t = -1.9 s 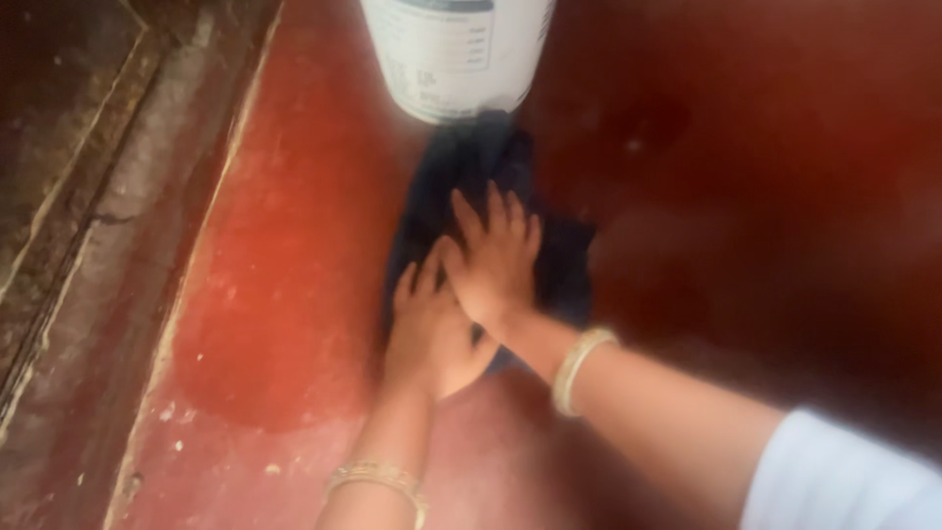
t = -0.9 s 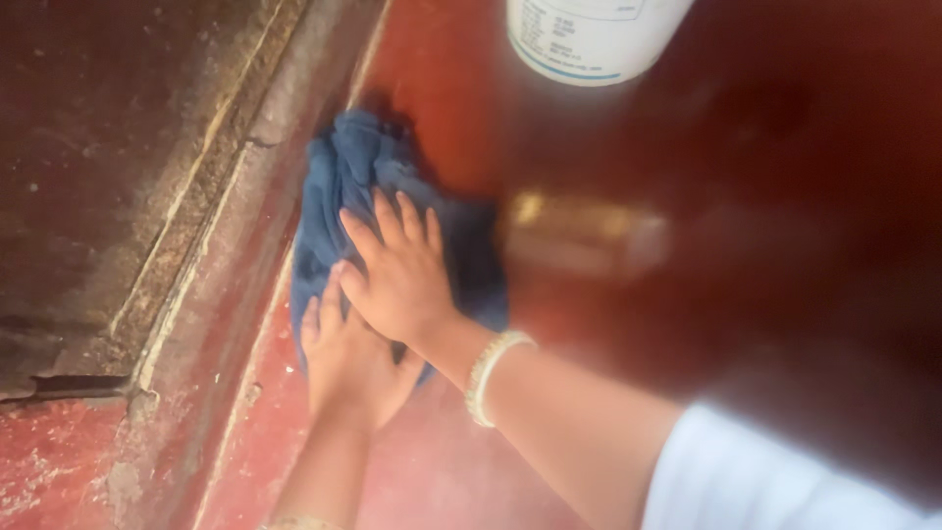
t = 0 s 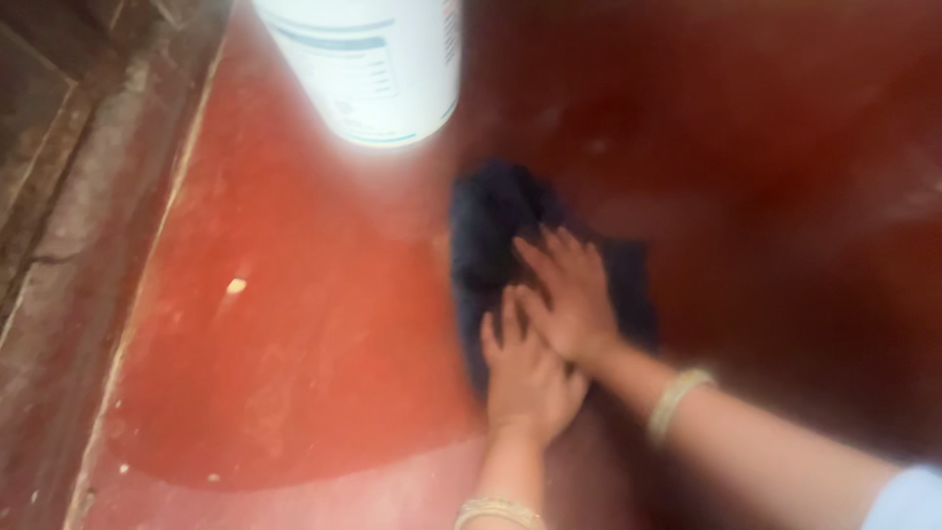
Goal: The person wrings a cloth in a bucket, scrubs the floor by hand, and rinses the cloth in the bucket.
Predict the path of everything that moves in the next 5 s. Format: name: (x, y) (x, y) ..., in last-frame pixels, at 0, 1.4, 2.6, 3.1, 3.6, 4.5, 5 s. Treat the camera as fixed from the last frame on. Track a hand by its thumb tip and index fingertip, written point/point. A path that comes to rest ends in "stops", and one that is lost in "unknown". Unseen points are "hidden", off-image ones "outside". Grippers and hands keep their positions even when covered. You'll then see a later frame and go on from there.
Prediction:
dark blue cloth: (542, 287) (653, 272) (659, 239) (805, 266) outside outside outside
left hand: (581, 364)/(560, 297) (648, 274)/(615, 245) (650, 262)/(639, 220) (793, 301)/(782, 245) outside outside outside
right hand: (521, 296)/(521, 243) (637, 261)/(638, 222) (644, 235)/(644, 197) (796, 264)/(795, 223) outside outside outside

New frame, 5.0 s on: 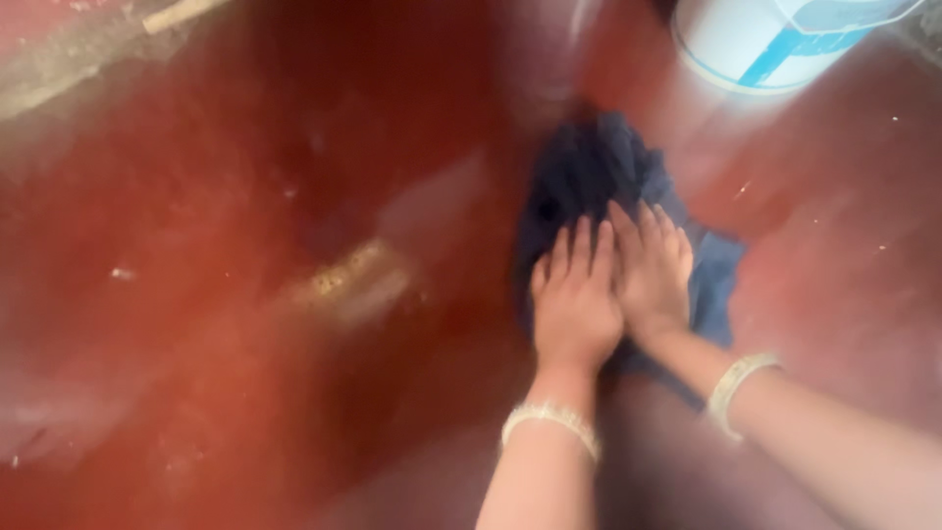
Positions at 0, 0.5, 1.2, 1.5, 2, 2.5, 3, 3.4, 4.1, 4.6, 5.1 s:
dark blue cloth: (618, 253) (628, 203) (746, 227) (815, 239) (876, 246) (893, 228) (880, 247) (834, 244) (801, 284) (537, 255) (338, 316)
left hand: (609, 269)/(602, 223) (618, 212)/(618, 168) (740, 249)/(739, 194) (812, 249)/(821, 199) (862, 242)/(871, 198) (888, 222)/(898, 182) (883, 239)/(867, 203) (849, 237)/(837, 199) (785, 285)/(800, 247) (514, 286)/(516, 241) (312, 363)/(301, 315)
right hand: (612, 247)/(618, 200) (624, 197)/(635, 154) (744, 233)/(753, 186) (818, 242)/(833, 197) (857, 236)/(880, 197) (885, 214)/(917, 181) (867, 239)/(891, 203) (832, 238)/(850, 200) (785, 282)/(813, 241) (522, 266)/(530, 218) (321, 334)/(314, 284)

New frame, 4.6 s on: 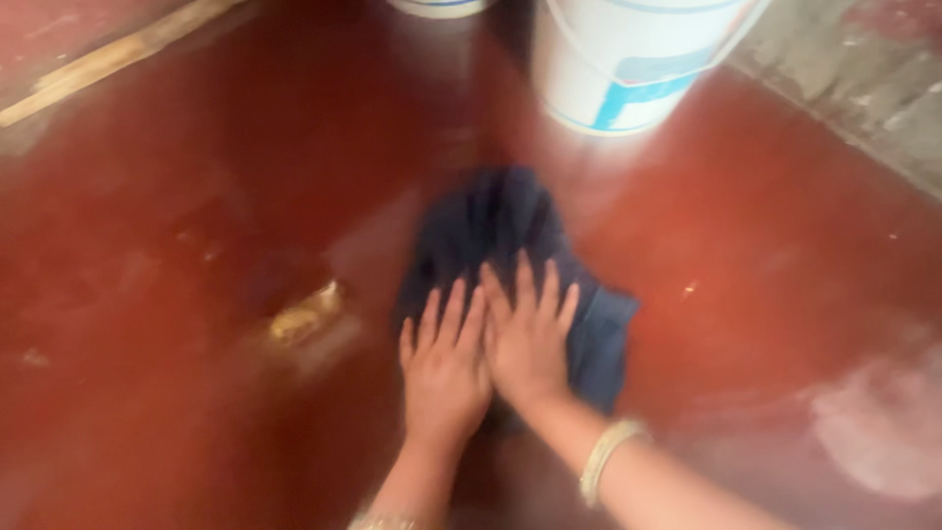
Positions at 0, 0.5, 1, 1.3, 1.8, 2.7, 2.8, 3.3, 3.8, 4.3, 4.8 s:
dark blue cloth: (503, 302) (305, 392) (229, 397) (226, 405) (215, 388) (211, 386) (214, 387) (205, 387) (205, 388) (200, 385) (141, 433)
left hand: (484, 339)/(479, 291) (282, 448)/(264, 397) (209, 440)/(191, 398) (195, 447)/(174, 403) (188, 423)/(170, 387) (182, 419)/(166, 382) (184, 419)/(170, 382) (179, 427)/(163, 385) (176, 424)/(160, 387) (176, 418)/(157, 383) (98, 476)/(86, 433)
right hand: (490, 314)/(492, 265) (289, 412)/(277, 361) (225, 407)/(209, 361) (228, 406)/(213, 359) (211, 395)/(198, 350) (200, 394)/(186, 349) (203, 389)/(191, 348) (198, 390)/(187, 347) (196, 387)/(187, 348) (197, 385)/(183, 344) (149, 429)/(135, 386)

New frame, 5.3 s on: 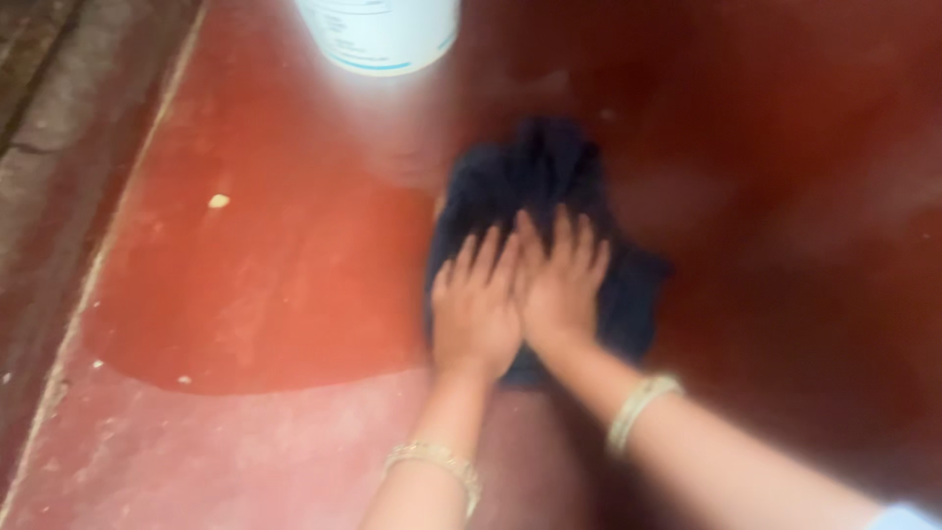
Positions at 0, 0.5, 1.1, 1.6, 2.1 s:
dark blue cloth: (539, 258) (324, 303) (368, 334) (495, 310) (492, 292)
left hand: (523, 275)/(515, 234) (294, 347)/(287, 298) (367, 372)/(344, 327) (473, 338)/(461, 293) (475, 316)/(462, 274)
right hand: (524, 262)/(532, 212) (304, 317)/(293, 267) (360, 350)/(349, 306) (473, 313)/(475, 269) (475, 296)/(474, 254)

